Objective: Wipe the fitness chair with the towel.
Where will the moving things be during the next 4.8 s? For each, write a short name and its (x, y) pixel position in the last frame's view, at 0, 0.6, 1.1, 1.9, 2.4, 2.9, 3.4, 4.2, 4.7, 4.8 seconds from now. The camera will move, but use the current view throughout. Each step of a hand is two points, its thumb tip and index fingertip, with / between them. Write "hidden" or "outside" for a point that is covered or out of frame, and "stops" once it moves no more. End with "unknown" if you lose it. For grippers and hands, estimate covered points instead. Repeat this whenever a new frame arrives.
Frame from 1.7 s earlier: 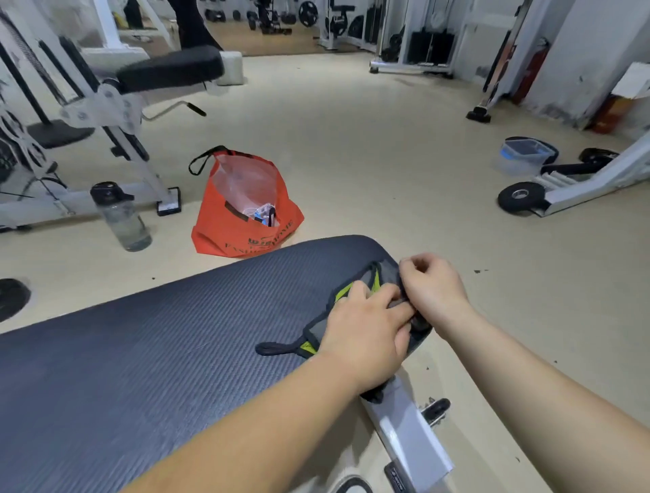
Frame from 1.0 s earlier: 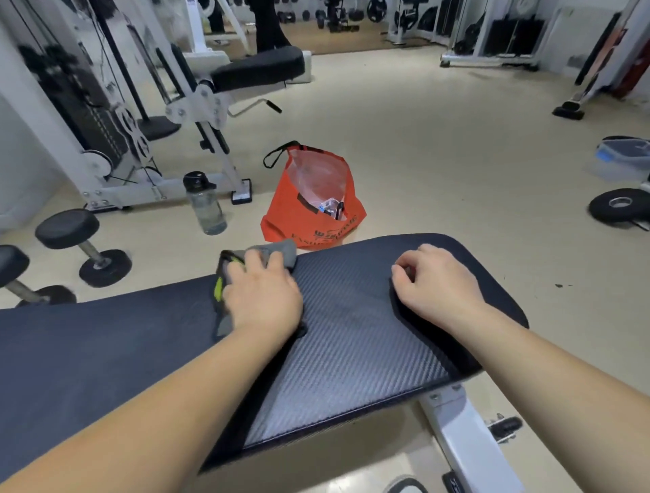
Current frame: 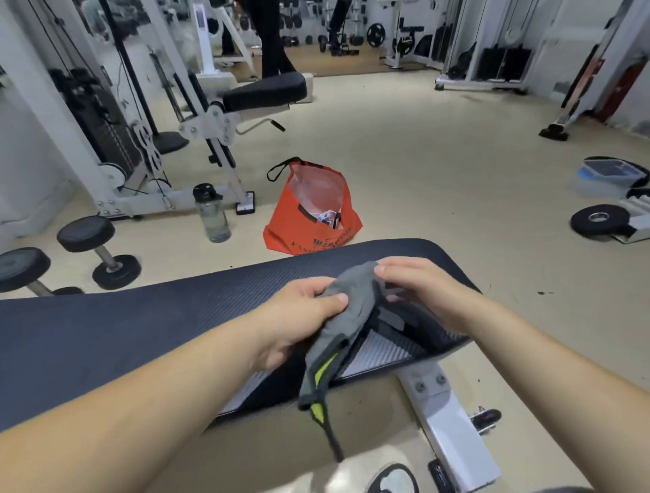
gray towel with green trim: (345, 320) (396, 308) (399, 251) (445, 300) (350, 299) (322, 277) (213, 316) (250, 292) (227, 327) (242, 306)
left hand: (344, 300)/(358, 297) (394, 313)/(394, 282) (419, 257)/(410, 238) (479, 318)/(475, 286) (373, 310)/(371, 281) (340, 287)/(339, 264) (229, 320)/(228, 294) (263, 296)/(263, 273) (133, 336)/(143, 310) (145, 329)/(153, 303)
right hand: (373, 273)/(368, 283) (432, 267)/(431, 264) (487, 260)/(478, 287) (503, 257)/(493, 282) (414, 262)/(411, 273) (383, 258)/(377, 261) (294, 266)/(300, 268) (287, 258)/(281, 257) (196, 321)/(234, 277) (221, 294)/(256, 259)

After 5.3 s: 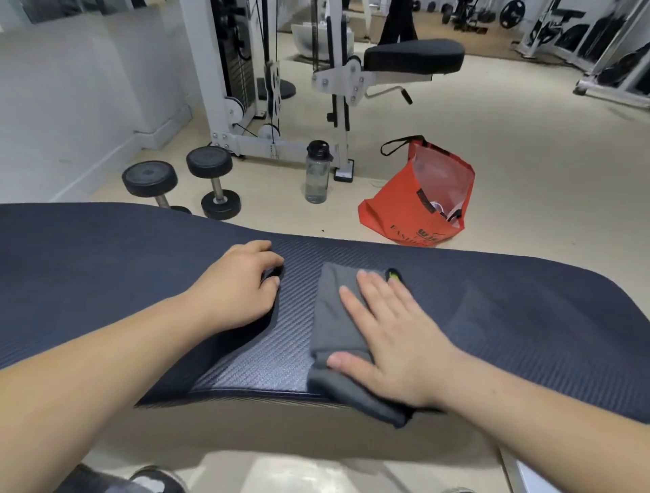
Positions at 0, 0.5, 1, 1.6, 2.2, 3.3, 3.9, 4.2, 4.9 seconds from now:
gray towel with green trim: (353, 335) (250, 329) (235, 309) (186, 327) (172, 286) (131, 241) outside outside outside
left hand: (276, 279)/(283, 260) (195, 281)/(205, 259) (139, 300)/(152, 281) (106, 298)/(121, 279) (27, 307)/(51, 291) outside outside outside outside
right hand: (335, 354)/(349, 291) (212, 354)/(234, 281) (199, 331)/(233, 268) (145, 348)/(184, 277) (124, 301)/(174, 243) (87, 248)/(141, 212) outside outside outside

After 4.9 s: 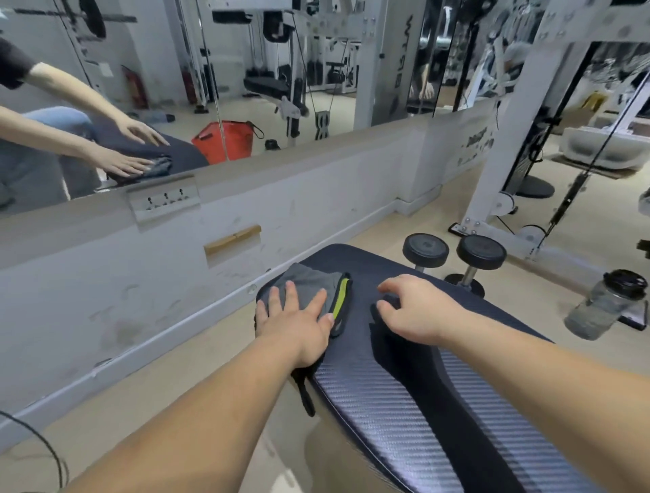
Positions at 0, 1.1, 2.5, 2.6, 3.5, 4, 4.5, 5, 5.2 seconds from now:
gray towel with green trim: (305, 298) (356, 256) outside outside outside hidden hidden hidden hidden
left hand: (330, 310)/(321, 286) (364, 264)/(364, 246) outside outside unknown
right hand: (378, 300)/(379, 287) (432, 309)/(450, 291) outside outside unknown

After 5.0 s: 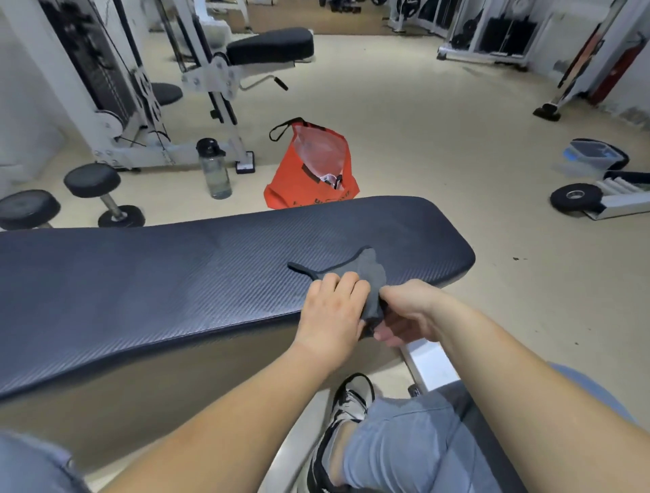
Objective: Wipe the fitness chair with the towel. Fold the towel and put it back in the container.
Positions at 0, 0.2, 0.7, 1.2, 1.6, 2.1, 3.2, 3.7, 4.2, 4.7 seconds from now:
gray towel with green trim: (355, 288) (349, 305) (132, 357) outside outside outside outside outside (66, 295) (131, 235)
left hand: (362, 323)/(357, 298) (329, 316)/(335, 306) (107, 364)/(118, 356) outside outside outside outside outside (9, 227)/(73, 254) (115, 219)/(131, 217)
right hand: (383, 302)/(377, 319) (376, 282)/(381, 304) (129, 297)/(156, 311) outside outside outside outside outside (38, 237)/(61, 265) (143, 205)/(144, 219)

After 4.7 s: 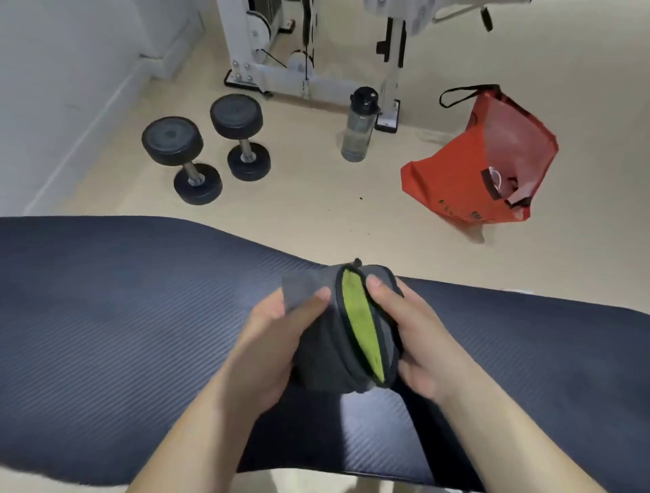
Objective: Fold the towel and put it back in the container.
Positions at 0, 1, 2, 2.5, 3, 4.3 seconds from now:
gray towel with green trim: (340, 327) hidden hidden hidden hidden outside

